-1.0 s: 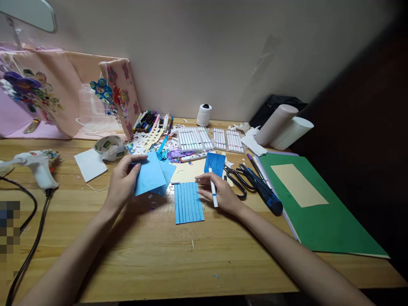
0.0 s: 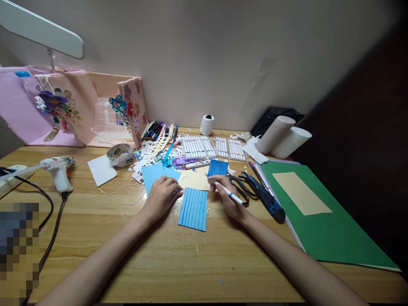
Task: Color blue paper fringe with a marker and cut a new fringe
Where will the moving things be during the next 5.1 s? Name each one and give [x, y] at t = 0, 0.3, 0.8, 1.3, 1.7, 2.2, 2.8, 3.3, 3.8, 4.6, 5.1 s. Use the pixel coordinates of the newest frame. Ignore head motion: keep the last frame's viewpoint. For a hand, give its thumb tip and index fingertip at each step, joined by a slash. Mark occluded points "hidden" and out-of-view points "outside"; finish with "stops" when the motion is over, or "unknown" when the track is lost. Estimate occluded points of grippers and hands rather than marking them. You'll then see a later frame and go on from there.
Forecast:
light blue paper with drawn lines: [193, 209] [193, 209] [193, 209] [193, 209] [193, 209] [195, 207] [191, 197] [196, 188] [171, 164] [185, 176] [184, 175]
white marker with blue tip: [228, 192] [218, 198] [215, 206] [225, 187] [248, 172] [241, 169] stops
small white marker cap: hidden [178, 191] [185, 204] [201, 186] [239, 163] [235, 162] stops
black scissors: [240, 186] [240, 186] [240, 186] [240, 186] [240, 186] [239, 186] [249, 168] [223, 180] [203, 205] [192, 221] [190, 221]
left hand: [183, 192]/[184, 192] [184, 192]/[185, 193] [189, 205]/[188, 208] [192, 201]/[195, 194] [194, 208]/[195, 187] [192, 203]/[189, 182] [178, 183]/[180, 178] [189, 197]/[186, 193] [168, 178]/[167, 182] [178, 188]/[178, 192] [181, 189]/[178, 193]
right hand: [216, 185]/[209, 181] [211, 197]/[208, 194] [205, 209]/[202, 208] [220, 188]/[215, 187] [254, 172]/[240, 168] [243, 187]/[242, 187] [236, 178]/[241, 178] [205, 189]/[214, 186] [212, 193]/[195, 215] [196, 211]/[187, 237] [194, 213]/[187, 239]

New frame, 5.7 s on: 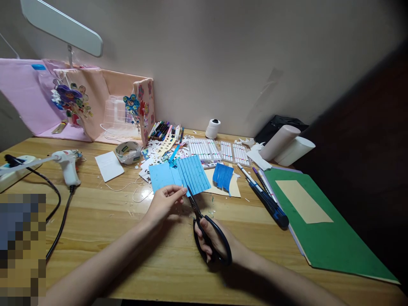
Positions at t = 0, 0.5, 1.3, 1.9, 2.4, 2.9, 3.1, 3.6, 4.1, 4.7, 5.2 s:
light blue paper with drawn lines: [193, 176] [198, 180] [194, 183] [196, 189] [198, 193] [195, 194] [196, 194] [197, 195] [197, 199] stops
left hand: [189, 189]/[186, 192] [192, 193]/[188, 198] [183, 184]/[178, 193] [187, 189]/[179, 200] [190, 192]/[181, 202] [183, 187]/[175, 198] [182, 186]/[175, 198] [185, 188]/[178, 201] [189, 193]/[181, 206] stops
right hand: [201, 219]/[196, 237] [205, 218]/[194, 239] [201, 228]/[196, 246] [201, 230]/[196, 245] [204, 227]/[195, 244] [202, 231]/[197, 244] [205, 230]/[197, 246] [201, 228]/[199, 240] [205, 226]/[200, 241] [208, 228]/[200, 238] [205, 228]/[200, 236]

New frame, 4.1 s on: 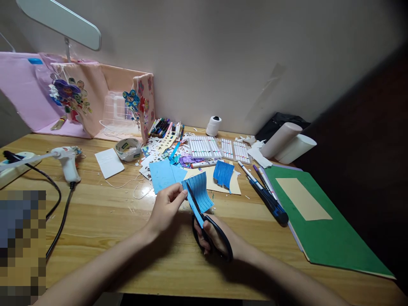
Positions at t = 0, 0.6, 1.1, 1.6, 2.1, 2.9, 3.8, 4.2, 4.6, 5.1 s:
light blue paper with drawn lines: [198, 196] [199, 196] [199, 195] [188, 177] [199, 184] [177, 160] [191, 172] [191, 173] [191, 173] [195, 177]
black scissors: [203, 219] [203, 220] [203, 218] [231, 195] [228, 191] [206, 215] [202, 220] stops
left hand: [189, 190]/[182, 203] [191, 192]/[182, 205] [191, 191]/[183, 204] [173, 173]/[170, 184] [192, 185]/[186, 184] [181, 176]/[174, 185] [191, 188]/[182, 195] [190, 188]/[181, 195] [190, 188]/[182, 194] [193, 193]/[183, 199]
right hand: [206, 222]/[201, 237] [209, 224]/[201, 235] [206, 224]/[201, 232] [219, 193]/[215, 200] [211, 191]/[214, 195] [207, 208]/[196, 228] [202, 217]/[196, 237] stops

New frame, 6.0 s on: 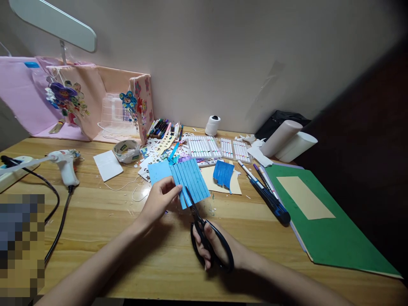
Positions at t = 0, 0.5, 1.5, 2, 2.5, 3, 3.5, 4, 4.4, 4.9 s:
light blue paper with drawn lines: [190, 183] [193, 188] [195, 192] [195, 193] [192, 188] [191, 190] [190, 194] stops
black scissors: [201, 226] [201, 224] [200, 220] [201, 219] [198, 213] stops
left hand: [186, 185]/[178, 195] [189, 189]/[181, 198] [191, 192]/[184, 201] [191, 193]/[182, 201] [187, 189]/[179, 197] [179, 179]/[173, 186] [179, 183]/[174, 188] stops
right hand: [208, 223]/[196, 244] [203, 223]/[197, 241] [203, 218]/[196, 237] [206, 211]/[194, 234] [194, 207]/[192, 224] [195, 210]/[193, 229] [197, 207]/[192, 229] [200, 210]/[192, 231] [200, 208]/[194, 230] [196, 210]/[194, 229]

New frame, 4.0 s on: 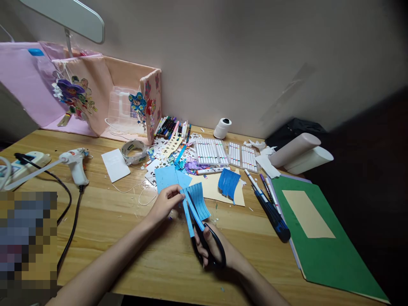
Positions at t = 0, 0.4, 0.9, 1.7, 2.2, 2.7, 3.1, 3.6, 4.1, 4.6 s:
light blue paper with drawn lines: [196, 207] [197, 208] [195, 209] [199, 210] [202, 199] [183, 178] [189, 182] stops
black scissors: [202, 228] [203, 226] [203, 227] [218, 212] [224, 204] [202, 230] [200, 229] stops
left hand: [187, 194]/[182, 199] [188, 198]/[184, 201] [188, 196]/[183, 201] [190, 194]/[185, 196] [201, 207]/[198, 206] [185, 188]/[178, 192] [190, 193]/[182, 199] stops
right hand: [205, 228]/[195, 242] [206, 227]/[197, 242] [201, 227]/[197, 239] [206, 212]/[209, 216] [215, 201]/[214, 212] [207, 221]/[193, 246] [203, 221]/[192, 244] [203, 223]/[190, 243] [201, 224]/[192, 243] [200, 228]/[189, 243]

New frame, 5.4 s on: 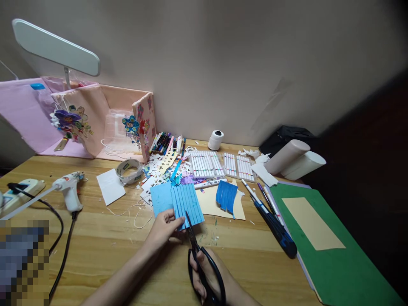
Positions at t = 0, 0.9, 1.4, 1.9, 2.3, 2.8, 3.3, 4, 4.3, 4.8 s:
light blue paper with drawn lines: [187, 207] [186, 210] [186, 213] [189, 218] [192, 221] [192, 221] [188, 222] [183, 218] [183, 221] [184, 225]
black scissors: [197, 253] [197, 252] [196, 256] [196, 254] [197, 251] [198, 252] [197, 250] [191, 241] stops
right hand: [197, 250]/[189, 268] [197, 251]/[190, 266] [200, 256]/[190, 271] [198, 253]/[190, 272] [204, 252]/[187, 268] [197, 254]/[190, 268] [200, 245]/[189, 265] [192, 239]/[186, 254] [188, 240]/[187, 255] [189, 242]/[184, 254]

